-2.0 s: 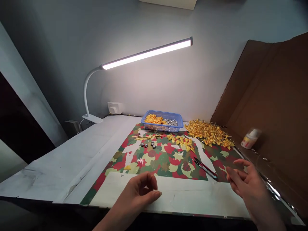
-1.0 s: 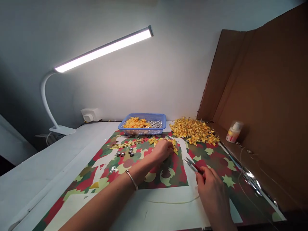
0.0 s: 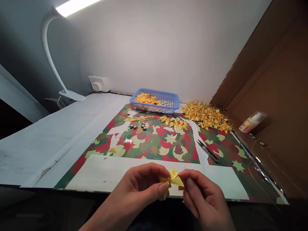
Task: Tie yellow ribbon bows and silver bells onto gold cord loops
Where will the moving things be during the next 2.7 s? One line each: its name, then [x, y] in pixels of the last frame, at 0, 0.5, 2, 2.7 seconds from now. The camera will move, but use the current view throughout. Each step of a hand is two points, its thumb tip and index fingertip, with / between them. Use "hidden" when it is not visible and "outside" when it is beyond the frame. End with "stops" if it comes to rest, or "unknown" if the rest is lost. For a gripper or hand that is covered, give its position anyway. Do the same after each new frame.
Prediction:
yellow ribbon bow: [175, 179] [144, 189] [146, 201] [146, 207]
needle with yellow thread: [172, 174] [166, 174] [169, 175] [170, 175]
left hand: [173, 184]/[172, 179] [144, 193]/[140, 183] [146, 201]/[146, 197] [144, 203]/[146, 202]
right hand: [187, 175]/[177, 178] [159, 198]/[150, 202] [167, 198]/[154, 210] [163, 199]/[150, 205]

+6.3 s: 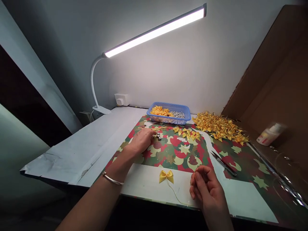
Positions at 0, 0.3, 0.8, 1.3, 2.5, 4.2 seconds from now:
small silver bell: hidden hidden [167, 181] [169, 184] [170, 189] [175, 175]
needle with yellow thread: [180, 200] [181, 202] [174, 187] [173, 188] [174, 183] [213, 183]
right hand: [197, 171]/[195, 173] [195, 171]/[193, 175] [180, 192]/[174, 196] [181, 193]/[174, 198] [177, 187]/[171, 190] [251, 194]/[268, 208]

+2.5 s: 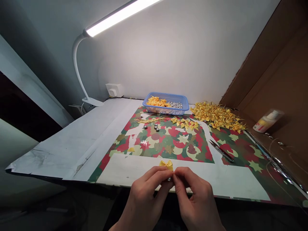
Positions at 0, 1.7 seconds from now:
small silver bell: [169, 179] [174, 165]
needle with yellow thread: [173, 173] [213, 171]
left hand: [170, 180]/[179, 176] [165, 164]/[165, 166]
right hand: [176, 177]/[170, 180] [252, 180]/[270, 192]

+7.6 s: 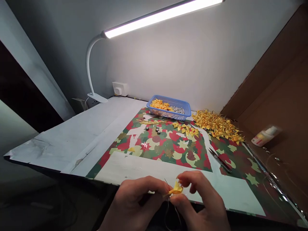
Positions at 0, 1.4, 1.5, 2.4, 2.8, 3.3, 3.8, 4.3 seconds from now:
yellow ribbon bow: [176, 189] [178, 204] [178, 205] [173, 198] [173, 193] [175, 191] [172, 191] [166, 198]
small silver bell: hidden [175, 213] [174, 214] [177, 205] [177, 205] [172, 202] [170, 202] [170, 205]
needle with yellow thread: [167, 184] [200, 145] [196, 148] [185, 169] [177, 184] [177, 184] [178, 184] [175, 186]
left hand: [166, 191]/[170, 200] [177, 206]/[166, 203] [176, 205]/[171, 192] [177, 207]/[176, 201] [171, 221]/[169, 183] [168, 202]/[176, 204] [176, 200]/[173, 216] [171, 204]/[170, 206]
right hand: [177, 187]/[179, 182] [209, 123]/[212, 127] [204, 131]/[210, 132] [181, 186]/[183, 211] [185, 188]/[184, 211] [181, 191]/[180, 212] [181, 189]/[180, 211] [175, 189]/[176, 214]

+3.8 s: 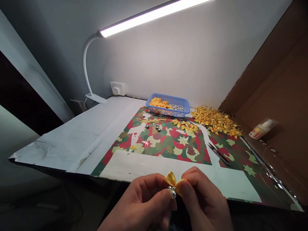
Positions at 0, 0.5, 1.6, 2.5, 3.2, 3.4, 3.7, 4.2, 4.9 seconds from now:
yellow ribbon bow: [174, 183] [169, 189] [162, 190] [169, 190] [163, 185] [164, 183] [175, 167] [171, 167] [173, 161]
small silver bell: [172, 192] [173, 195] [166, 200] [163, 195] [163, 189] [163, 189] [175, 172] [174, 170] [170, 165]
needle with yellow thread: [179, 176] [177, 178] hidden [204, 163] [178, 186] [175, 186] [170, 185] [186, 171] [206, 154]
left hand: [178, 190]/[176, 205] [173, 194]/[173, 196] [169, 205]/[166, 197] [170, 202]/[164, 201] [166, 193]/[158, 185] [167, 196]/[162, 181] [161, 172]/[159, 164] [177, 165]/[179, 169] [171, 157]/[171, 165]
right hand: [182, 180]/[182, 200] [177, 181]/[179, 204] [171, 187]/[172, 208] [214, 152]/[214, 151] [186, 174]/[180, 174] [171, 180]/[171, 190] [182, 170]/[182, 180] [177, 183]/[169, 178] [225, 141]/[223, 140]

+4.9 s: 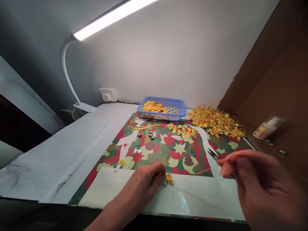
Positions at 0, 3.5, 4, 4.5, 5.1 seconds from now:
yellow ribbon bow: [168, 178] [160, 179] stops
needle with yellow thread: [205, 171] [176, 183] [176, 183] [176, 183] hidden
right hand: [226, 157]/[225, 154] [181, 165]/[177, 161] [181, 164]/[176, 160] [181, 163]/[175, 160] [176, 162]/[163, 175]

